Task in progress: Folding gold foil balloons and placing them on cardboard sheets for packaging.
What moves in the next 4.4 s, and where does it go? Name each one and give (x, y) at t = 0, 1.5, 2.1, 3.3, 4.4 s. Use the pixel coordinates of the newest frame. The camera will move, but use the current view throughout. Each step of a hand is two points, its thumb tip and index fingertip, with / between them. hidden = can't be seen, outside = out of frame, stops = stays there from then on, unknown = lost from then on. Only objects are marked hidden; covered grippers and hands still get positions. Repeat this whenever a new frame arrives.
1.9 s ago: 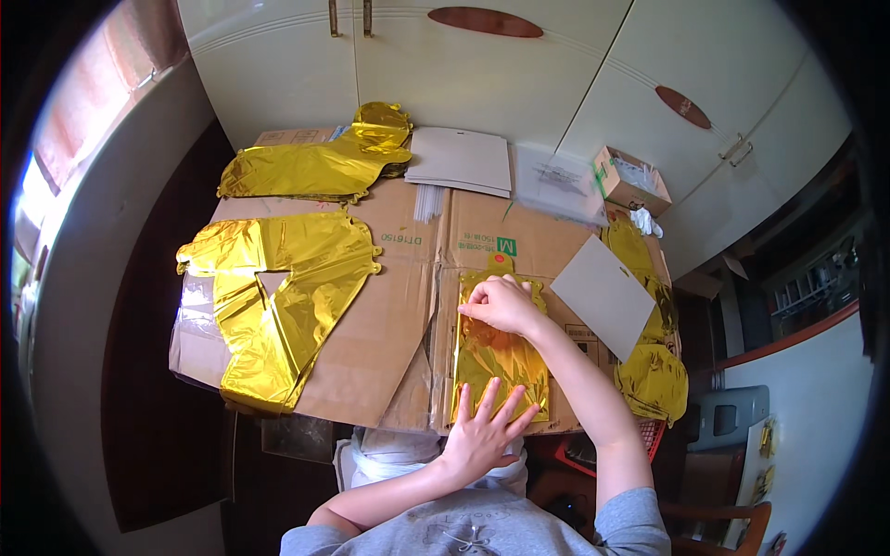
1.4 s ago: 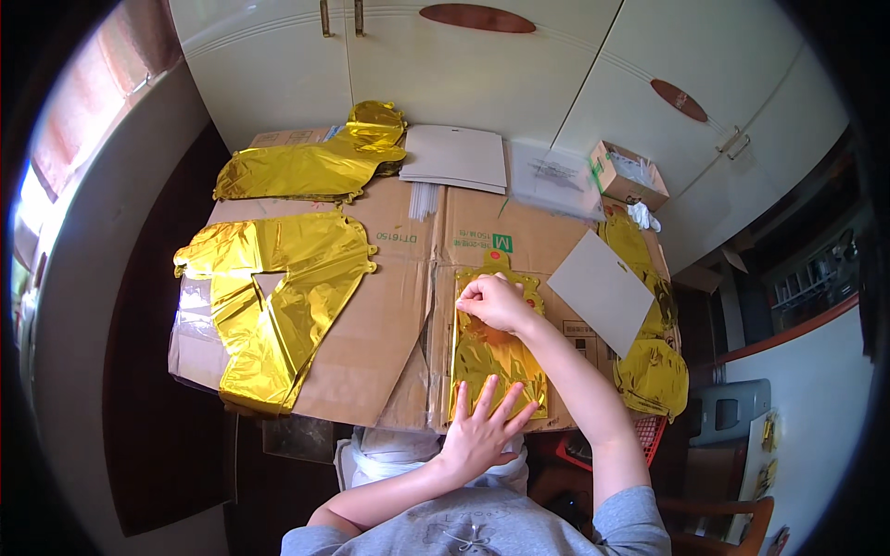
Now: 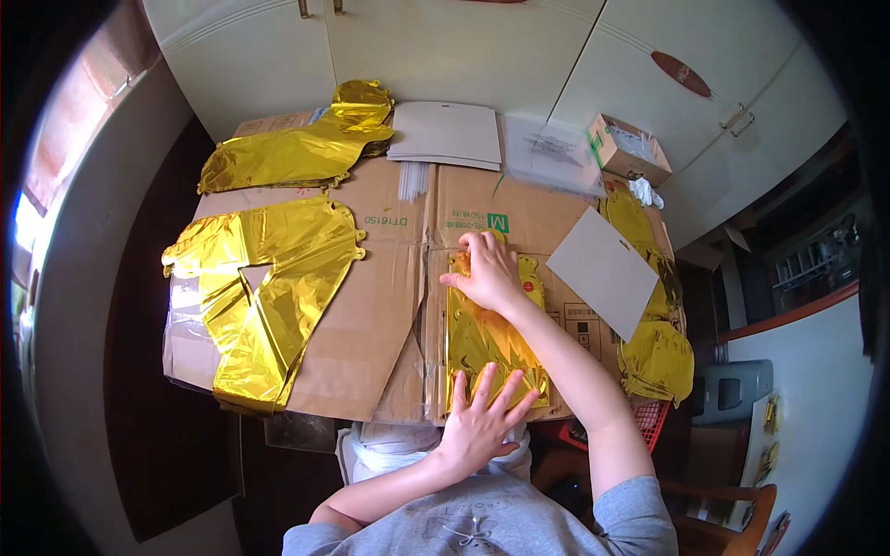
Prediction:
folded gold foil balloon: (494, 334) (485, 335) (488, 325) (479, 311) (477, 320)
grey cardboard sheet with hang slot: (602, 271) (602, 283) (481, 428) (481, 415) (489, 435)
right hand: (441, 280)/(465, 242) (618, 350)/(623, 325) (508, 481)/(498, 467) (520, 315)/(525, 282) (513, 308)/(514, 279)

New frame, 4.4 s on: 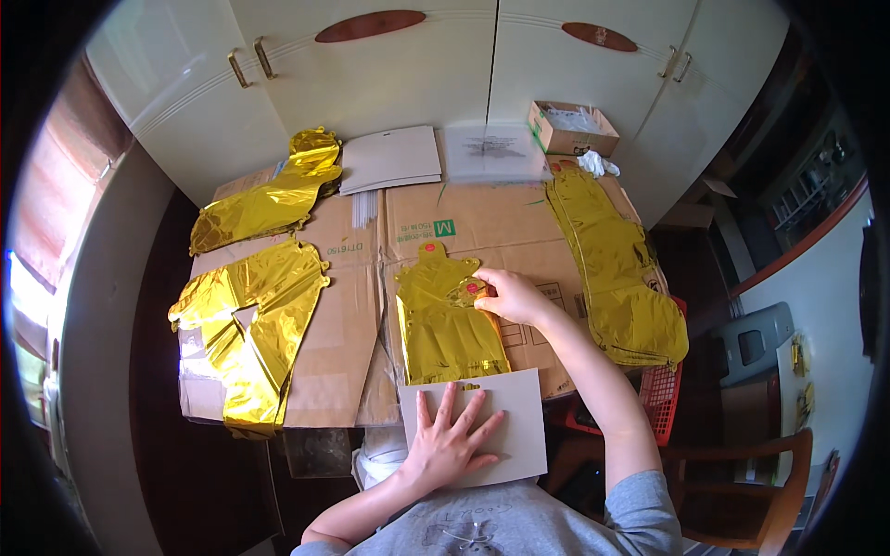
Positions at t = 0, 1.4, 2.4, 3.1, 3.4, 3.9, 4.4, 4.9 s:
folded gold foil balloon: (446, 322) (439, 292) (443, 290) (442, 291) (440, 297) (441, 296) (448, 350) (451, 357)
grey cardboard sheet with hang slot: (473, 428) (462, 377) (461, 375) (460, 378) (462, 386) (461, 381) (466, 388) (469, 390)
left hand: (496, 459)/(502, 413) (486, 406)/(484, 354) (485, 406)/(484, 353) (486, 406)/(486, 353) (488, 415)/(487, 360) (487, 410)/(487, 358) (485, 414)/(481, 364) (487, 413)/(477, 356)
right hand: (477, 304)/(474, 277) (472, 303)/(472, 260) (467, 257)/(475, 247) (477, 310)/(473, 267) (473, 307)/(484, 294) (475, 312)/(474, 304) (489, 333)/(477, 328) (499, 351)/(484, 346)

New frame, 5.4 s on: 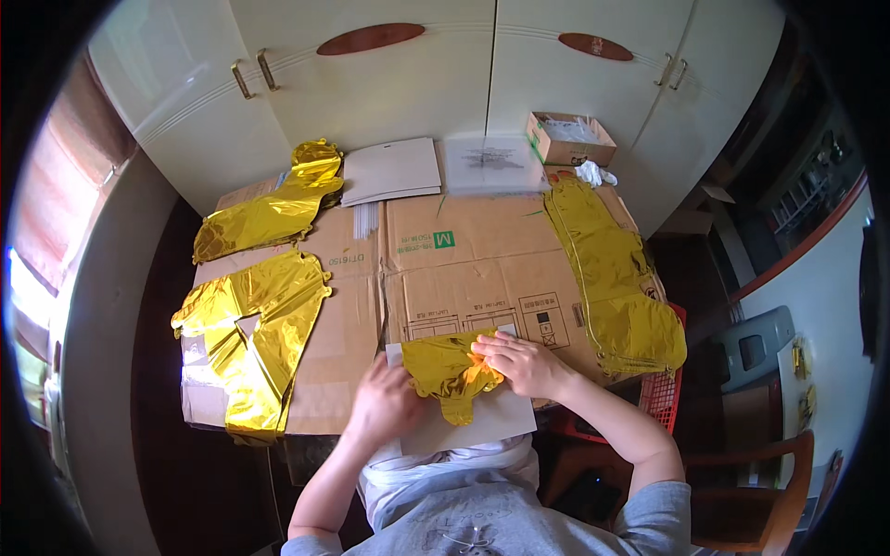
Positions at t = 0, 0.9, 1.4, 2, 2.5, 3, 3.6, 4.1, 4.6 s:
folded gold foil balloon: (451, 368) (466, 366) (463, 361) (458, 367) (456, 368) (455, 372) (452, 378) (455, 397) (453, 360)
left hand: (421, 398)/(422, 372) (481, 404)/(451, 341) (494, 420)/(469, 353) (470, 408)/(432, 345) (439, 354)/(453, 330) (449, 355)/(469, 332) (479, 355)/(499, 328) (476, 374)/(495, 338) (484, 424)/(492, 356)
right hand: (499, 365)/(484, 355) (493, 406)/(481, 366) (492, 444)/(475, 382) (490, 442)/(475, 379) (492, 443)/(474, 381) stops

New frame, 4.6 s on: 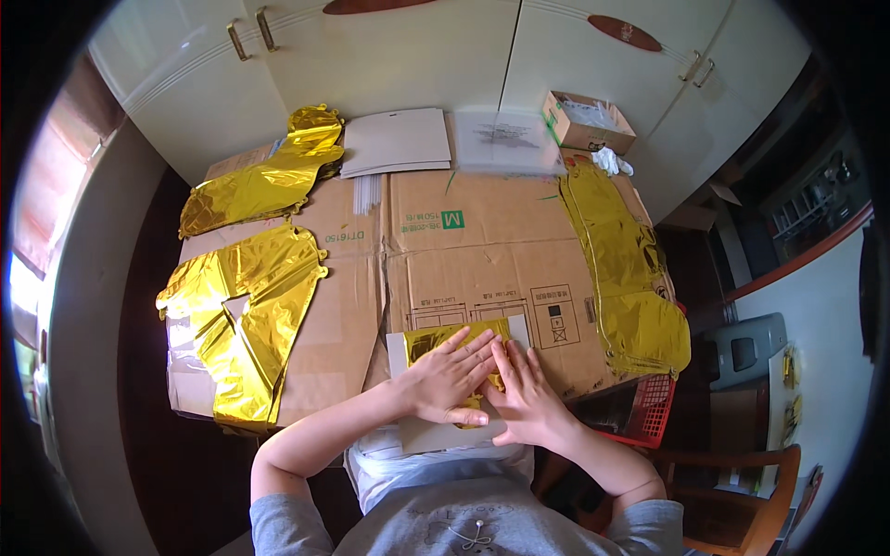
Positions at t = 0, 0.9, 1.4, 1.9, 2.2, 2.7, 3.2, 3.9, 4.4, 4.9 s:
folded gold foil balloon: (456, 350) (455, 359) (457, 373) (457, 379) (454, 379) (456, 371) (454, 375) (461, 366) (469, 366) (474, 364)
left hand: (488, 422)/(498, 349) (411, 387)/(412, 337) (464, 356)/(492, 327) (463, 364)/(494, 339) (463, 362)/(494, 339) (464, 359)/(489, 340) (465, 363)/(487, 342) (466, 356)/(495, 339) (466, 370)/(498, 340) (466, 376)/(499, 338)
right hand: (496, 439)/(481, 379) (495, 442)/(480, 371) (493, 439)/(479, 372) (468, 409)/(476, 368) (466, 409)/(471, 370) (461, 385)/(472, 364) (463, 376)/(471, 369) (472, 392)/(467, 384) (463, 424)/(464, 395) (478, 422)/(464, 396)

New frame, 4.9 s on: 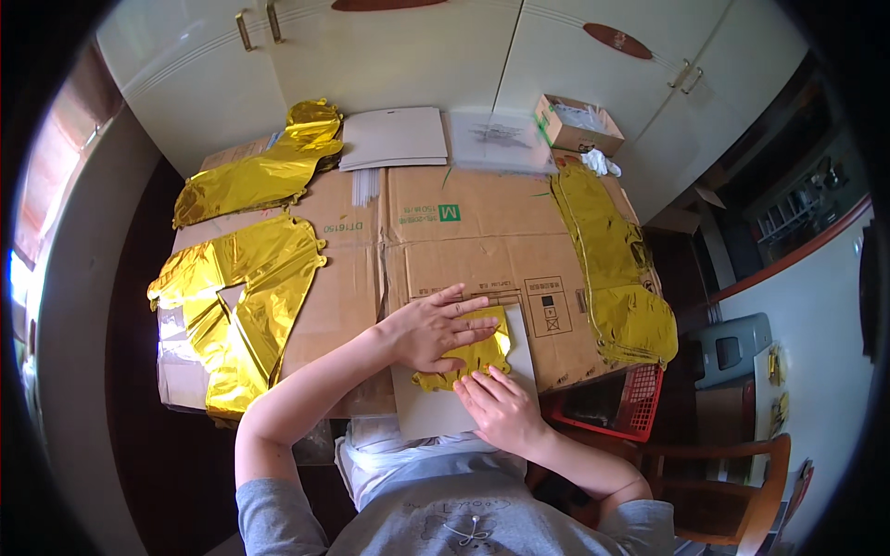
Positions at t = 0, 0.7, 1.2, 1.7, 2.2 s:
grey cardboard sheet with hang slot: (456, 391) (465, 386) (565, 420) (572, 308) (578, 306)
left hand: (463, 366)/(494, 328) (471, 377)/(507, 352) (473, 377)/(506, 350) (472, 379)/(505, 355) (473, 381)/(505, 357)
right hand: (475, 411)/(461, 384) (477, 418)/(471, 407) (594, 438)/(591, 438) (589, 357)/(584, 338) (503, 325)/(494, 308)

